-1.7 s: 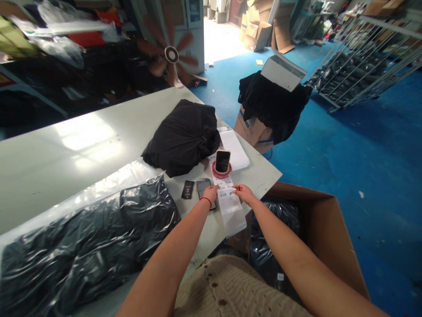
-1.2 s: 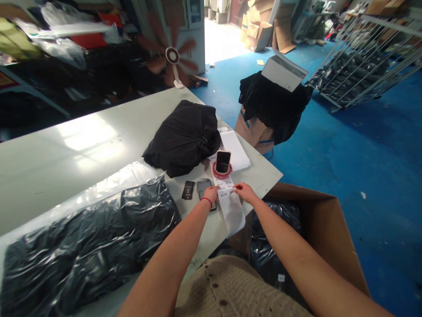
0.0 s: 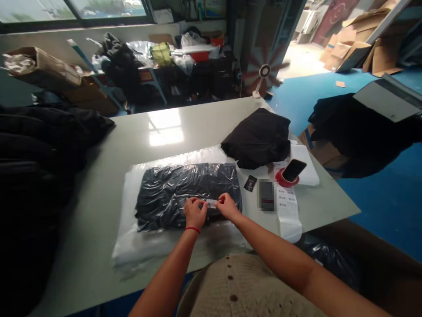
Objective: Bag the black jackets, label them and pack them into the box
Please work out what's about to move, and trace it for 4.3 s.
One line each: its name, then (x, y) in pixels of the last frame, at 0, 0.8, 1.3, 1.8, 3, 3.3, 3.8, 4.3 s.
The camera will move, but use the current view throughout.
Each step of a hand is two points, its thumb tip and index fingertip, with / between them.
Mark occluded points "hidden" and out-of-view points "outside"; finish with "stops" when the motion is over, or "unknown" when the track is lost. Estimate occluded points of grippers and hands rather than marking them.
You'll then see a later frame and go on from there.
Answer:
black jacket in clear bag: (188, 194) (188, 194) (188, 194) (183, 195) (345, 301) outside (360, 289) hidden
small white label sticker: (212, 203) (186, 193) (182, 194) (182, 194) (353, 307) outside (360, 294) hidden
left hand: (206, 202)/(205, 204) (188, 194)/(187, 196) (191, 200)/(193, 189) (160, 193)/(142, 189) (323, 254)/(308, 244) (361, 280)/(341, 247) (300, 249)/(288, 221) (176, 218)/(172, 210)
right hand: (216, 203)/(219, 199) (196, 193)/(199, 190) (191, 207)/(191, 193) (222, 191)/(236, 183) outside outside (340, 299)/(340, 289) (226, 231)/(223, 229)

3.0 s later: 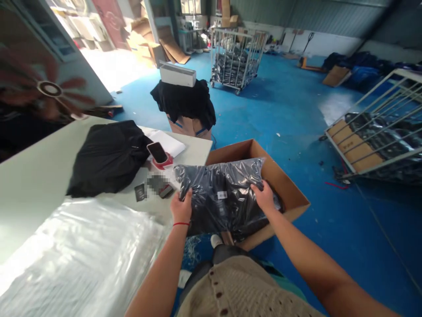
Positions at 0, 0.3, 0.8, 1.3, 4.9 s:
black jacket in clear bag: (221, 195) (245, 173) (236, 179) hidden hidden
small white label sticker: (222, 195) (247, 172) (238, 181) hidden hidden
left hand: (191, 190)/(189, 193) (223, 177)/(211, 172) (204, 196)/(189, 190) outside outside
right hand: (252, 184)/(255, 181) (271, 159)/(277, 154) (236, 193)/(234, 188) (147, 259)/(147, 262) (68, 280)/(84, 254)

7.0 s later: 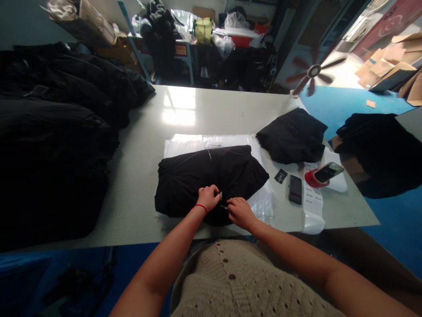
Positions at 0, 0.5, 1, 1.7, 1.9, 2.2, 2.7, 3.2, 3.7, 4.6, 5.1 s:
folded black jacket with tags: (211, 180) (211, 181) (211, 180) (211, 178) (211, 178) (211, 179) (212, 182) (211, 182) (218, 183) (223, 173) (253, 177)
clear plastic bag with printed text: (218, 143) (218, 143) (218, 143) (218, 143) (218, 143) (218, 143) (218, 143) (218, 143) (218, 143) (218, 143) (211, 175)
left hand: (219, 195)/(218, 193) (219, 201)/(221, 198) (221, 206)/(223, 195) (209, 180)/(209, 183) (209, 181)/(210, 183) (213, 199)/(214, 195) unknown
right hand: (229, 215)/(226, 211) (224, 197)/(224, 194) (223, 197)/(224, 196) (227, 175)/(228, 176) (224, 173)/(225, 174) (217, 180)/(220, 181) (245, 168)/(251, 163) (245, 170)/(248, 166) (254, 172)/(262, 165) (234, 161)/(237, 160) (265, 167)/(268, 165)

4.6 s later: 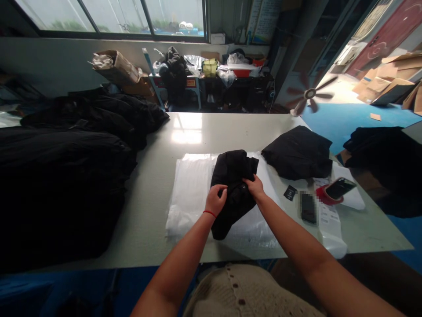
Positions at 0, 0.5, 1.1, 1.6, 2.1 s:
folded black jacket with tags: (232, 189) (262, 193) (264, 196) (264, 193) (239, 197)
clear plastic bag with printed text: (208, 195) (220, 192) (221, 188) (218, 187) (214, 193)
left hand: (225, 192)/(227, 188) (214, 213)/(216, 206) (226, 201)/(223, 199) (225, 188)/(229, 194) (211, 172)/(217, 173)
right hand: (243, 178)/(246, 176) (273, 183)/(277, 180) (276, 189)/(279, 184) (276, 191)/(278, 183) (243, 199)/(240, 189)

